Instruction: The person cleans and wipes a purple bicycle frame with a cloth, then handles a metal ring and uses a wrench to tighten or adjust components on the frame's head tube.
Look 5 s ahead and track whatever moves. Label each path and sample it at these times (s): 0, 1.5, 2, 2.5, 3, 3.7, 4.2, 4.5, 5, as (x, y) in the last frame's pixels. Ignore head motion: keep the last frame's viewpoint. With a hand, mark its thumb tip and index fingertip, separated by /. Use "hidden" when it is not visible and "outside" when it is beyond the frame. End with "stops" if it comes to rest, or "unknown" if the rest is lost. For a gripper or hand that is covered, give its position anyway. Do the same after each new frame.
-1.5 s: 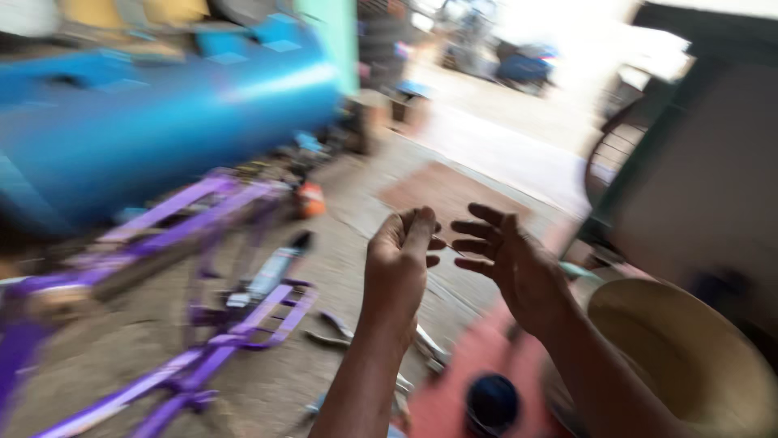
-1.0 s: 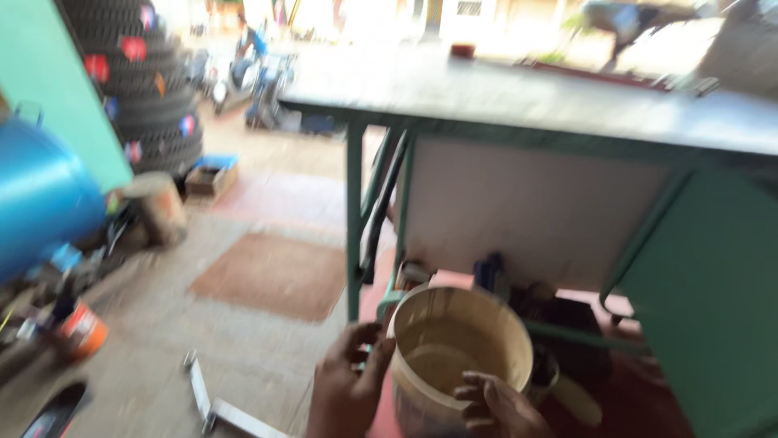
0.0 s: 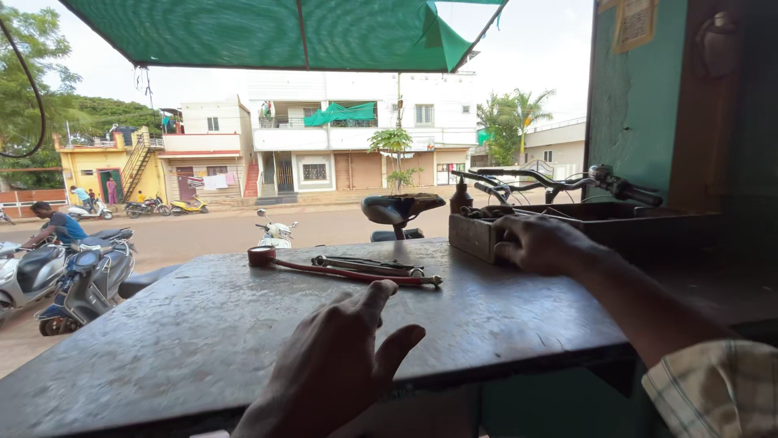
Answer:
brown cloth rag: hidden (419, 269) (394, 264) (397, 263) (390, 260) (433, 263) (400, 316) hidden hidden
brown oil bottle with nozzle: (461, 200) (461, 200) (461, 200) (475, 184) (471, 190) (415, 126) (131, 164) hidden hidden
left hand: (414, 340)/(383, 294) (426, 281)/(416, 263) (440, 282)/(430, 271) (441, 280)/(430, 270) (445, 285)/(435, 277) (452, 286)/(440, 274) (386, 351)/(382, 309) unknown
right hand: (496, 252)/(499, 223) (466, 157)/(467, 138) (476, 186)/(481, 180) (457, 191)/(468, 182) (455, 180)/(469, 180) (412, 106)/(404, 77) (142, 94)/outside unknown

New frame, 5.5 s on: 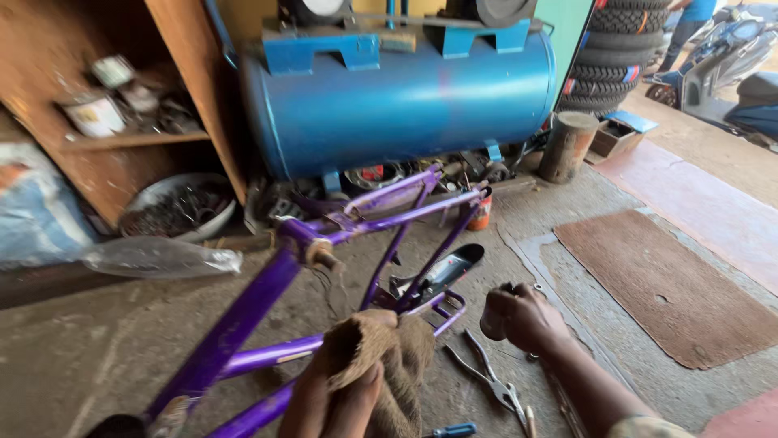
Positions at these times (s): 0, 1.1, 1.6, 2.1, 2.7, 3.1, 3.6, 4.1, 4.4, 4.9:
brown cloth rag: (387, 365) (241, 396) (242, 367) (379, 277) (342, 214) (325, 229) (327, 226) (325, 234) (328, 230) (319, 233)
brown oil bottle with nozzle: (496, 314) (500, 335) stops
left hand: (368, 344)/(364, 307) (189, 306)/(207, 255) (215, 283)/(250, 281) (278, 213)/(316, 203) (251, 239)/(253, 238) (228, 233)/(229, 224) (217, 232)/(220, 223) (214, 235)/(212, 225) (206, 232)/(209, 221) (174, 235)/(184, 225)
right hand: (500, 311)/(486, 301) outside/(230, 424) (262, 397)/(220, 387) (358, 270)/(350, 258) (312, 177)/(329, 200) (275, 232)/(317, 230) (279, 207)/(285, 215) (263, 222)/(277, 214) (275, 207)/(295, 219) (267, 214)/(277, 223)

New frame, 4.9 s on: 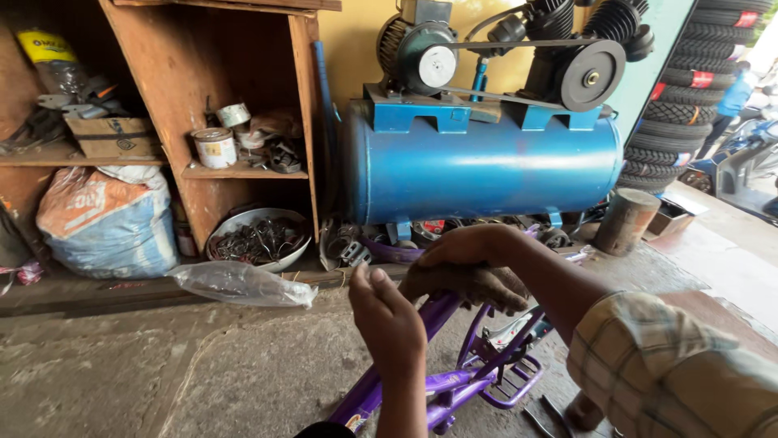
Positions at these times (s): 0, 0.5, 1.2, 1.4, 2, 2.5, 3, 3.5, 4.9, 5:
brown cloth rag: (464, 282) (465, 277) (467, 282) (460, 289) (500, 276) (474, 283) (466, 282) (448, 286) (475, 322) (474, 366)
left hand: (373, 272)/(363, 263) (375, 272)/(363, 262) (380, 272)/(367, 259) (382, 272)/(368, 261) (385, 272)/(370, 258) (397, 271)/(376, 257) (389, 274)/(377, 256) (428, 267)/(438, 249) (486, 307)/(436, 253) (484, 315)/(433, 249)
right hand: (421, 260)/(419, 269) (418, 257)/(413, 273) (424, 258)/(423, 268) (418, 276)/(420, 272) (429, 268)/(448, 275) (426, 258)/(422, 267) (424, 248)/(425, 251) (441, 227)/(435, 227) (475, 349)/(478, 316) (488, 361)/(484, 332)

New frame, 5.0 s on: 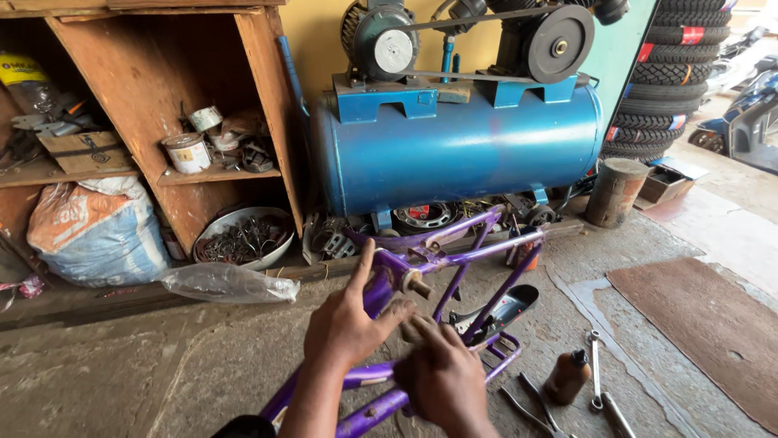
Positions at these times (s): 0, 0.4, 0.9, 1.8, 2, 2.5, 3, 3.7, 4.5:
brown cloth rag: (411, 353) (432, 325) (456, 385) hidden hidden hidden hidden hidden hidden
small wire brush: hidden hidden hidden hidden hidden hidden (455, 265) (430, 265) (447, 290)
left hand: (408, 302)/(362, 239) (387, 291)/(347, 255) (377, 255)/(377, 253) (370, 267)/(357, 240) (364, 253)/(353, 232) (372, 266)/(356, 246) (407, 306)/(359, 231) (404, 307)/(352, 228) (408, 314)/(364, 252)
right hand: (424, 347)/(423, 318) (448, 298)/(435, 283) (422, 294)/(427, 286) outside (388, 433)/(401, 429) (421, 410)/(425, 412) (465, 283)/(459, 261) (423, 275)/(398, 259) (450, 293)/(429, 274)

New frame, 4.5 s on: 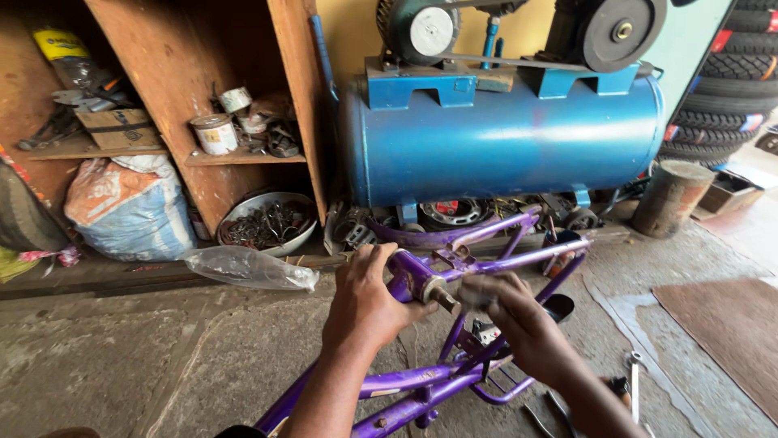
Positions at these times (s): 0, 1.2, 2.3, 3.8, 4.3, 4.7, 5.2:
small wire brush: (480, 296) (473, 325) (442, 212) hidden (379, 235) (407, 249) (420, 244)
left hand: (433, 318)/(389, 245) (389, 268)/(380, 227) (332, 252)/(342, 223) (312, 258)/(285, 234) (314, 261)/(288, 238) (316, 261)/(296, 240) (321, 253)/(308, 230)
right hand: (483, 300)/(460, 275) (452, 344)/(477, 306) (474, 219)/(453, 208) (391, 266)/(393, 252) (371, 239)/(371, 237) (396, 241)/(403, 242) (420, 213)/(427, 217)

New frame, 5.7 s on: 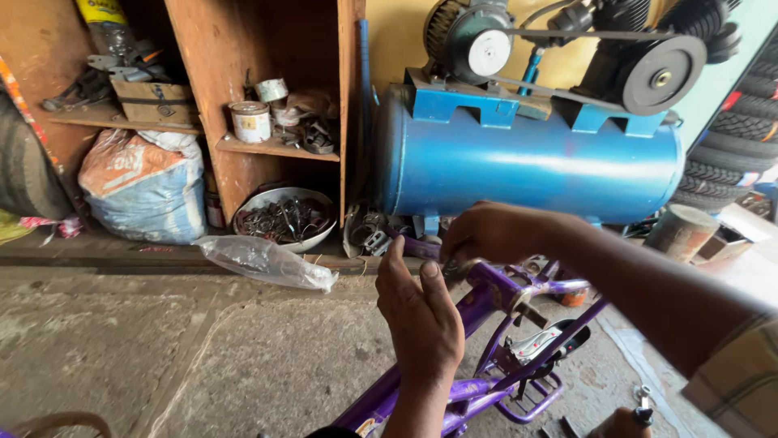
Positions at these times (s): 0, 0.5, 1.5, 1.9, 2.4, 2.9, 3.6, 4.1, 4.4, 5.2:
small wire brush: (455, 270) (462, 238) (542, 246) (550, 244) (554, 299) (533, 304) (561, 360) (521, 410) outside hidden
left hand: (426, 263)/(397, 240) (425, 266)/(399, 244) (472, 253)/(475, 274) (478, 247)/(479, 275) (481, 253)/(476, 283) (479, 255)/(471, 282) (475, 252)/(472, 282) (470, 243)/(460, 263) (568, 363)/(542, 362) outside
right hand: (460, 247)/(449, 244) (453, 224)/(446, 228) (564, 247)/(555, 238) (572, 245)/(561, 226) (573, 298)/(561, 277) (559, 312)/(539, 291) (557, 361)/(561, 335) (529, 435)/(521, 406) outside (707, 406)/(717, 406)

